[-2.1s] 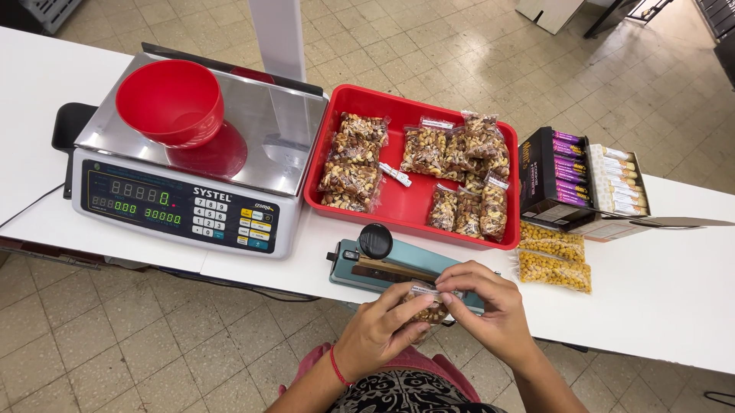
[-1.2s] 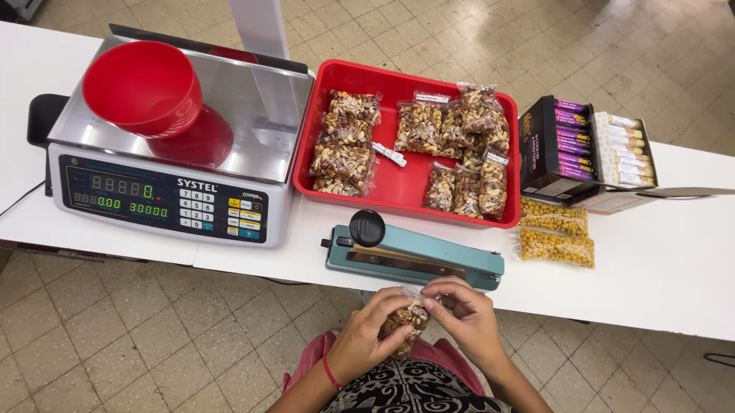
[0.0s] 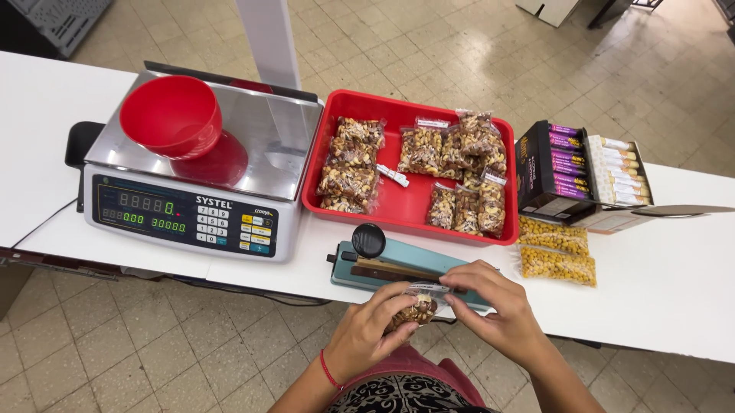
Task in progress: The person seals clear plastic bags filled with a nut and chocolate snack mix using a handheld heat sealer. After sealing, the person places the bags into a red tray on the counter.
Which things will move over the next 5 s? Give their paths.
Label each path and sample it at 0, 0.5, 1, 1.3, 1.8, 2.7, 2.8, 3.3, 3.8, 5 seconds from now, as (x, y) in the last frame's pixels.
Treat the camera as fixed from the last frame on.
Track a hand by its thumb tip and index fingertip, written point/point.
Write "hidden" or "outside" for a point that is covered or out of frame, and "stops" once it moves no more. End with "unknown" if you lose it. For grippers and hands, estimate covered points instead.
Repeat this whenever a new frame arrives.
clear bag of nut mix: (416, 307) (425, 292) (424, 290) (412, 302) (403, 308) (414, 319) (415, 319) (414, 316) (409, 319) (399, 302)
left hand: (415, 325)/(413, 297) (424, 309)/(424, 280) (426, 305)/(425, 277) (414, 314)/(420, 282) (401, 321)/(403, 294) (413, 335)/(414, 310) (413, 335)/(415, 310) (414, 330)/(413, 300) (411, 331)/(416, 299) (404, 303)/(406, 278)
right hand: (445, 299)/(441, 282) (458, 279)/(458, 262) (450, 277)/(442, 268) (439, 290)/(431, 278) (459, 267)/(454, 243) (437, 302)/(438, 294) (438, 301)/(436, 294) (439, 304)/(434, 289) (434, 309)/(430, 288) (437, 245)/(413, 243)

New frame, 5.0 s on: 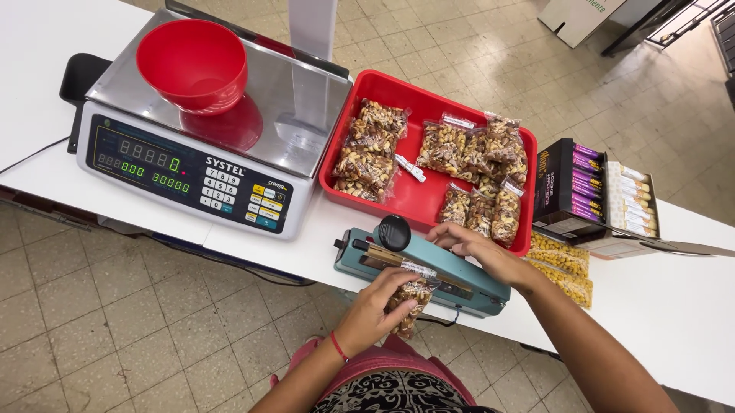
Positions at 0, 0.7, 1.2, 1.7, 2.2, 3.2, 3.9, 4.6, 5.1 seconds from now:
left hand: (414, 301)/(419, 276) (417, 298)/(420, 272) (419, 300)/(424, 272) (427, 296)/(426, 269) stops
right hand: (455, 248)/(428, 241) (460, 248)/(431, 243) (456, 249)/(430, 243) (461, 247)/(433, 244) (463, 249)/(436, 247) (462, 256)/(438, 251) (458, 267)/(443, 250) (441, 257)/(418, 252) (432, 257)/(411, 246)

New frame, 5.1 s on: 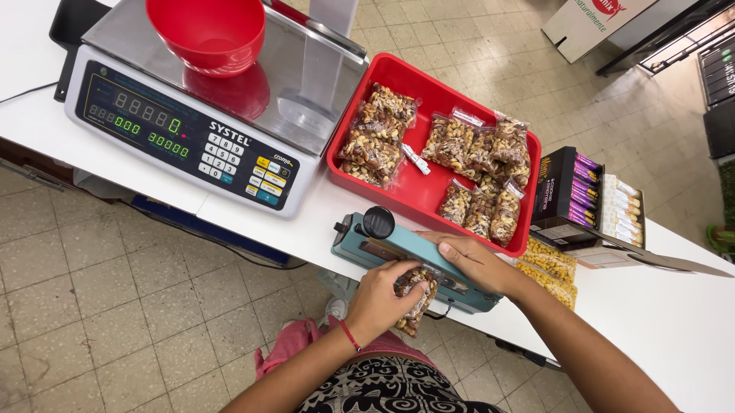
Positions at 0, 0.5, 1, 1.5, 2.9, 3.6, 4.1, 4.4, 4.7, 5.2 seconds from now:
clear bag of nut mix: (416, 296) (415, 295) (416, 292) (414, 293) (418, 297) (420, 298) (420, 309) (426, 314) (439, 318) (512, 248)
left hand: (425, 283)/(423, 264) (425, 285)/(423, 266) (418, 295)/(397, 275) (417, 295)/(396, 275) (418, 293)/(398, 277) (421, 305)/(403, 286) (413, 321)/(390, 300) (418, 327)/(393, 304) (431, 334)/(407, 310) (509, 276)/(483, 202)
right hand: (439, 248)/(415, 236) (436, 243)/(413, 226) (433, 241)/(417, 227) (433, 238)/(418, 225) (481, 233)/(444, 230) (482, 249)/(450, 240) (490, 247)/(454, 237) (492, 248)/(457, 239) (497, 250)/(460, 239) (558, 279)/(523, 258)

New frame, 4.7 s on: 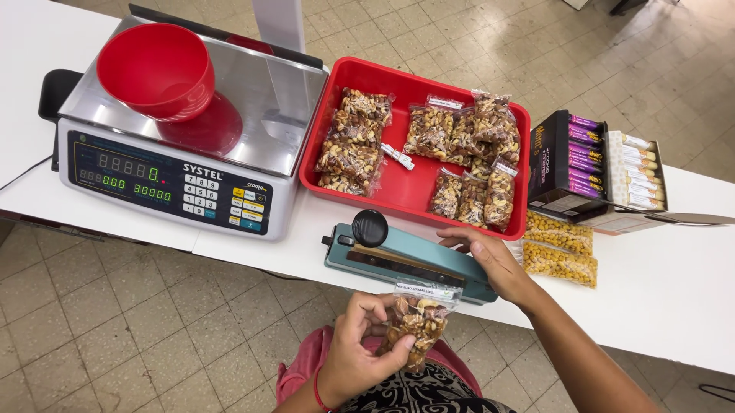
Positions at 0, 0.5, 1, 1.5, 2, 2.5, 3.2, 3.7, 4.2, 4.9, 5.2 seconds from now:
clear bag of nut mix: (418, 324) hidden (487, 147) (451, 122) stops
clear bag of nut mix: (366, 107) (366, 107) (366, 107) (366, 107) (372, 107) (372, 100) (374, 95) (373, 92) (376, 87) stops
white paper label strip: hidden hidden hidden hidden hidden hidden (389, 126) (388, 129) (407, 105) (438, 91) (425, 103)
left hand: (412, 341)/(384, 320) (459, 278)/(423, 205) (430, 178)/(424, 161) (366, 119)/(368, 111) (353, 134)/(356, 111) (347, 113)/(359, 89) (360, 110)/(362, 88) (378, 145)/(379, 129) (381, 141)/(385, 126) (364, 103)/(356, 92) (348, 98)/(353, 87)
right hand: (473, 243)/(440, 235) (537, 266)/(502, 247) (550, 240)/(508, 227) (501, 196)/(484, 185) (404, 140)/(398, 136) (390, 143)/(381, 142) (398, 133)/(398, 131) (391, 135)/(391, 131) (418, 106)/(416, 101) (435, 89)/(446, 71) (425, 95)/(428, 90)

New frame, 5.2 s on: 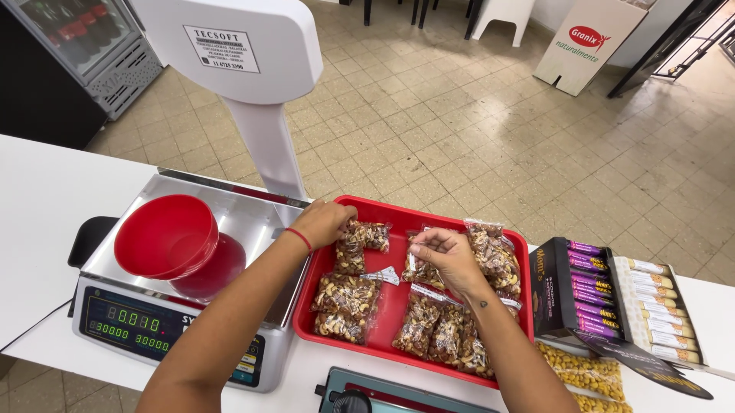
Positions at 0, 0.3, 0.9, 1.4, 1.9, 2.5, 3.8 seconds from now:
clear bag of nut mix: (349, 254) (350, 253) (407, 308) (432, 340) (440, 337) (439, 342) (455, 346)
white paper label strip: (412, 255) (409, 258) (429, 319) (463, 361) (468, 364) (471, 361) (466, 327)
left hand: (344, 235)/(349, 225) (350, 222)/(349, 223) (405, 301)/(399, 289) (424, 319)/(431, 318) (438, 316)/(442, 317) (413, 326)/(428, 328) (450, 336)/(453, 333)
right hand: (411, 248)/(415, 242) (409, 251)/(412, 244) (426, 323)/(426, 321) (469, 357)/(465, 347) (472, 360)/(469, 352) (464, 362)/(463, 356) (475, 330)/(466, 308)

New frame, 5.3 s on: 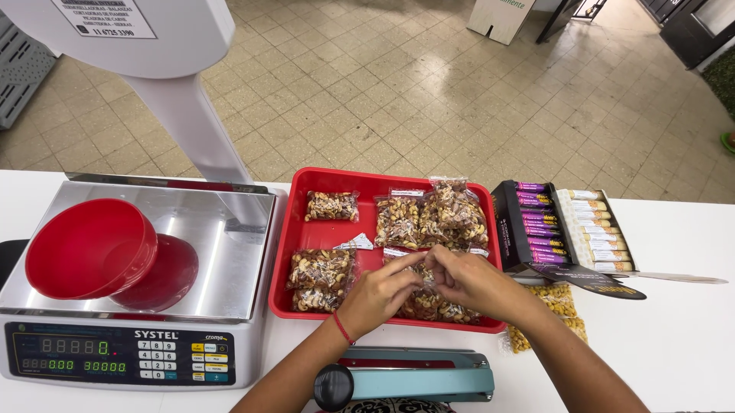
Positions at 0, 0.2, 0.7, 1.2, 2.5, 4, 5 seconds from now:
clear bag of nut mix: (423, 294) (423, 294) (423, 296) (422, 294) (426, 295) outside outside
white paper label strip: hidden hidden (427, 284) (425, 282) (425, 279) (179, 375) (379, 392)
left hand: (413, 285)/(418, 288) (415, 288)/(420, 283) (415, 288)/(417, 283) (414, 284)/(413, 280) (403, 279)/(415, 275) (200, 407)/(125, 360) outside/(377, 397)
right hand: (437, 289)/(431, 277) (435, 291)/(427, 275) (439, 302)/(430, 290) (438, 300)/(436, 281) (442, 289)/(431, 282) (198, 366)/(202, 362) (396, 380)/(390, 383)

